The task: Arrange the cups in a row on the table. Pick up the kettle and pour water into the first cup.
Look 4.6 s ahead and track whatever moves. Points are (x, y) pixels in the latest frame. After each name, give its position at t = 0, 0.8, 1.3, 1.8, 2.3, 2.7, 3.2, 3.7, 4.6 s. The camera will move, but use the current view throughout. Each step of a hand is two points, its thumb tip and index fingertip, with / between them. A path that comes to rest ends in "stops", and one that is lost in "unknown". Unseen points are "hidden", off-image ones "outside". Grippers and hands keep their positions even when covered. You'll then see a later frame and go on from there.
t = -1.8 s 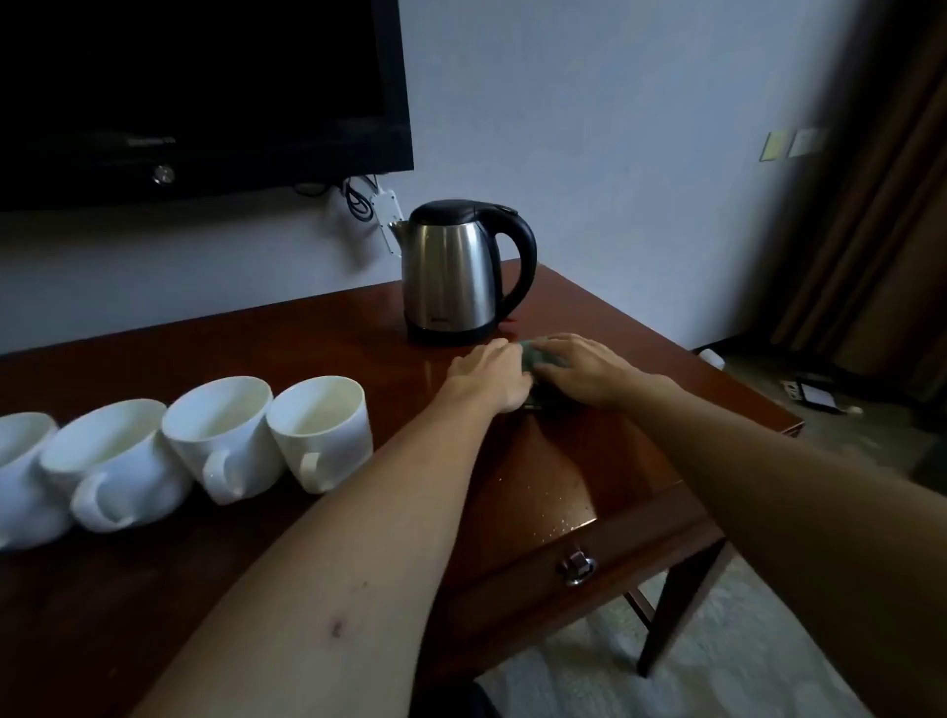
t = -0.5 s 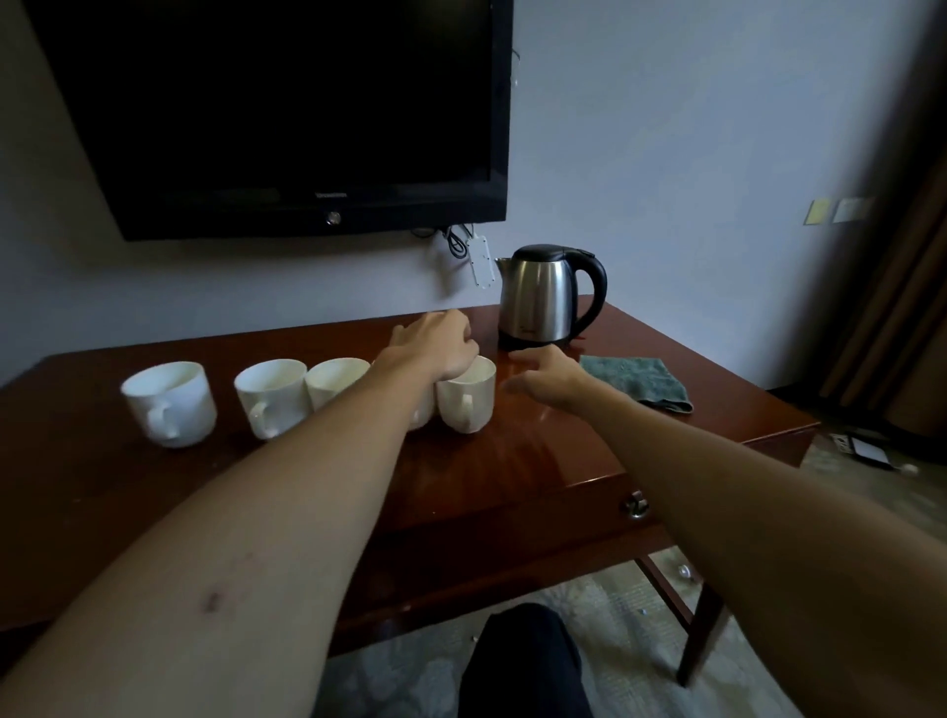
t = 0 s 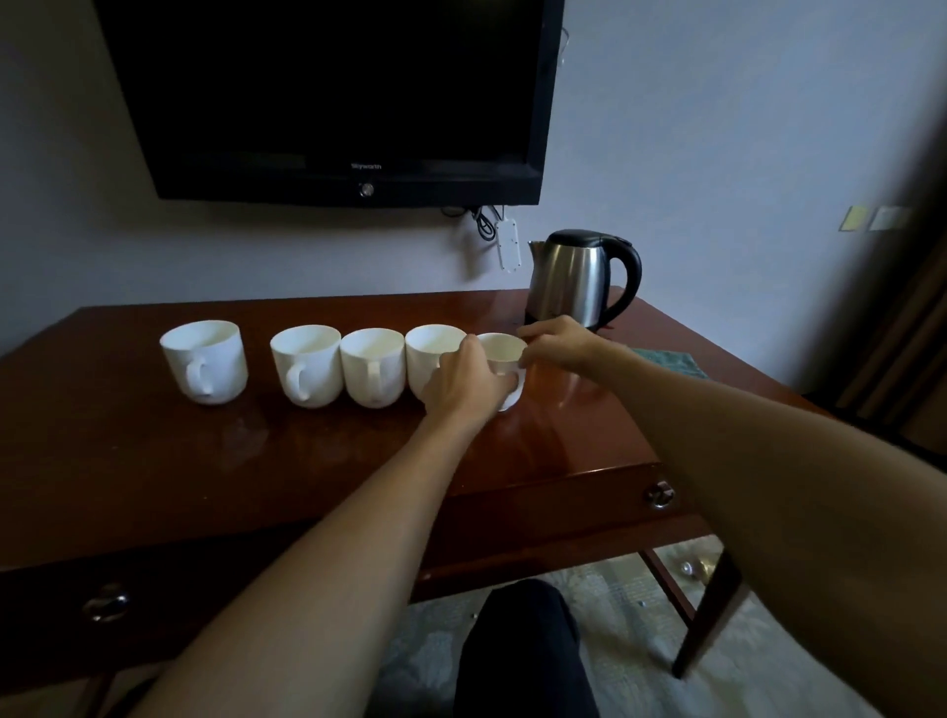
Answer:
steel electric kettle: (571, 281) (569, 281) (580, 288) (577, 293) (591, 316) (609, 342) (634, 366) (644, 372) (631, 373)
white cup: (502, 370) (496, 366) (497, 367) (500, 366) (510, 370) (513, 375) (520, 372) (529, 370) (529, 367)
left hand: (514, 368)/(479, 347) (520, 367)/(456, 333) (518, 362)/(467, 344) (514, 364)/(486, 360) (528, 365)/(490, 346) (530, 369)/(493, 351) (535, 369)/(503, 341) (543, 363)/(514, 342) (538, 366)/(512, 347)
right hand: (525, 363)/(522, 356) (578, 262)/(621, 242) (589, 255)/(605, 259) (577, 261)/(601, 262) (597, 289)/(622, 272) (631, 317)/(653, 280) (674, 328)/(679, 277) (680, 324)/(675, 273) (650, 317)/(647, 278)

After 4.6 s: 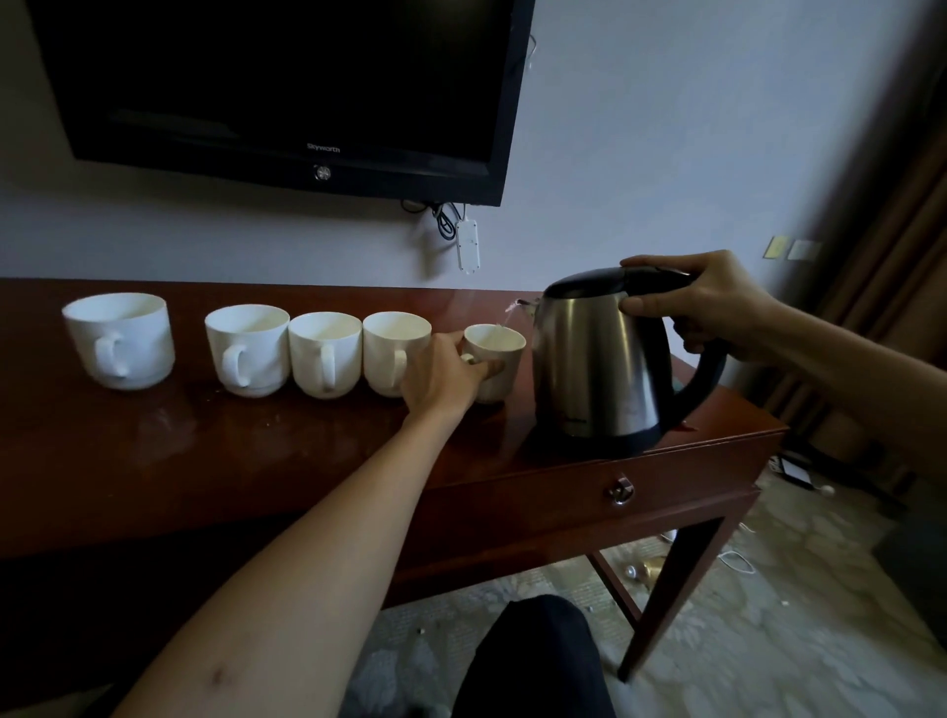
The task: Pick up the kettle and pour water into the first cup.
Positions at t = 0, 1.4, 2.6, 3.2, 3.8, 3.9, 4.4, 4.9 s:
left hand: (504, 357)/(477, 338) (502, 362)/(470, 334) (506, 361)/(473, 333) (510, 358)/(474, 334) (503, 357)/(459, 327) (501, 358)/(463, 330) (502, 358)/(472, 346) (499, 358)/(466, 341)
right hand: (624, 304)/(618, 268) (610, 301)/(605, 266) (611, 303)/(605, 267) (605, 303)/(598, 266) stops

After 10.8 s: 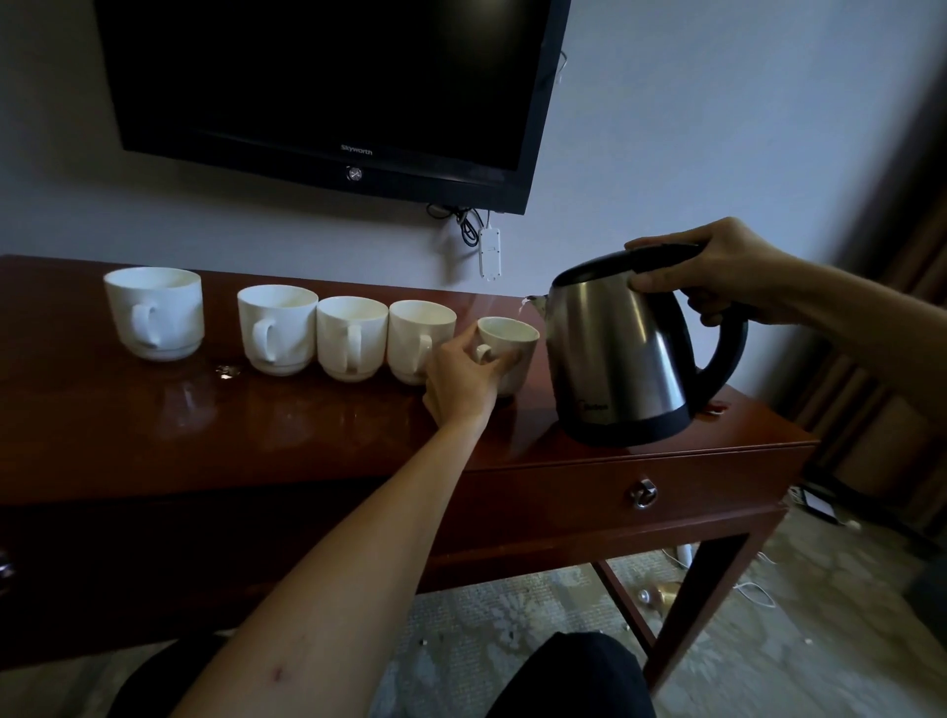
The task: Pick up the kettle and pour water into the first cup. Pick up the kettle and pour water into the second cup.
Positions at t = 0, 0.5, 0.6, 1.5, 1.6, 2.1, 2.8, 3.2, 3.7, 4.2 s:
steel electric kettle: (620, 348) (618, 367) (616, 367) (623, 364) (623, 364) (625, 368) (597, 378) (592, 370) (579, 361) (570, 357)
white cup: (506, 355) (500, 354) (499, 353) (497, 339) (497, 338) (488, 350) stops
white cup: (419, 340) (419, 340) (419, 340) (419, 340) (419, 340) (424, 333) (447, 365) stops
left hand: (523, 348)/(498, 332) (524, 349)/(495, 329) (524, 347)/(497, 332) (526, 333)/(486, 318) (530, 330)/(489, 322) (466, 331)/(411, 312) (466, 356)/(429, 342) (459, 357)/(411, 329) (442, 356)/(398, 325) (448, 360)/(408, 327)
right hand: (635, 281)/(625, 251) (661, 321)/(677, 281) (659, 323)/(678, 283) (655, 323)/(675, 284) (655, 323)/(675, 283) (659, 324)/(681, 283) (649, 324)/(647, 277) (624, 297)/(614, 261) (594, 283)/(583, 252) (580, 281)/(566, 253)

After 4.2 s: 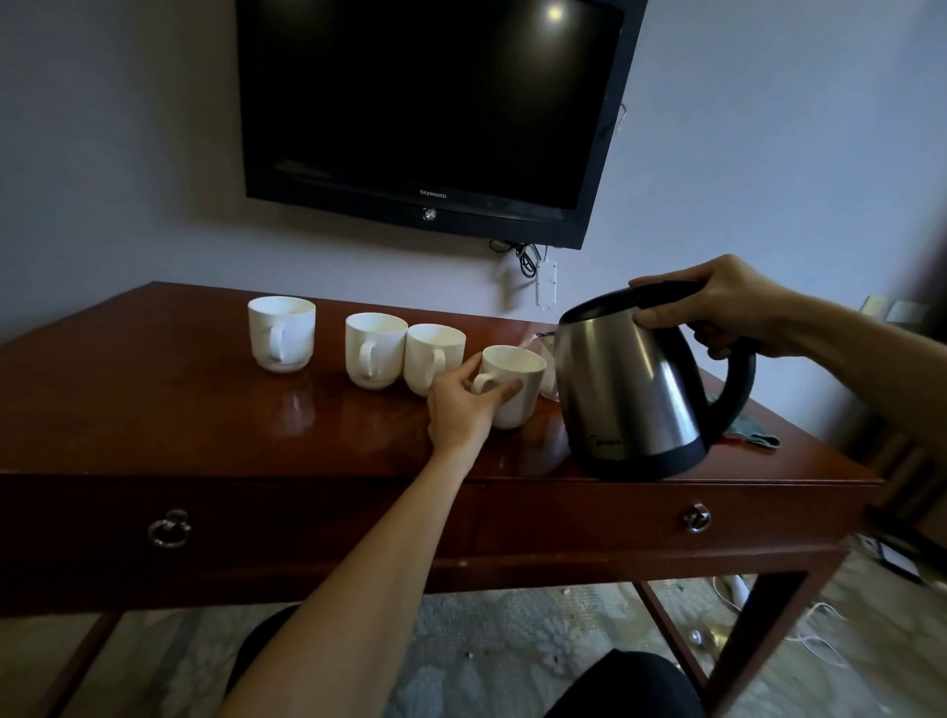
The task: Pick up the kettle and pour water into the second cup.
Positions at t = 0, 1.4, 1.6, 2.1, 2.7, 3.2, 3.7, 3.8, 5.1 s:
right hand: (641, 320)/(628, 295) (634, 320)/(620, 294) (635, 320)/(618, 295) (628, 318)/(612, 293) stops

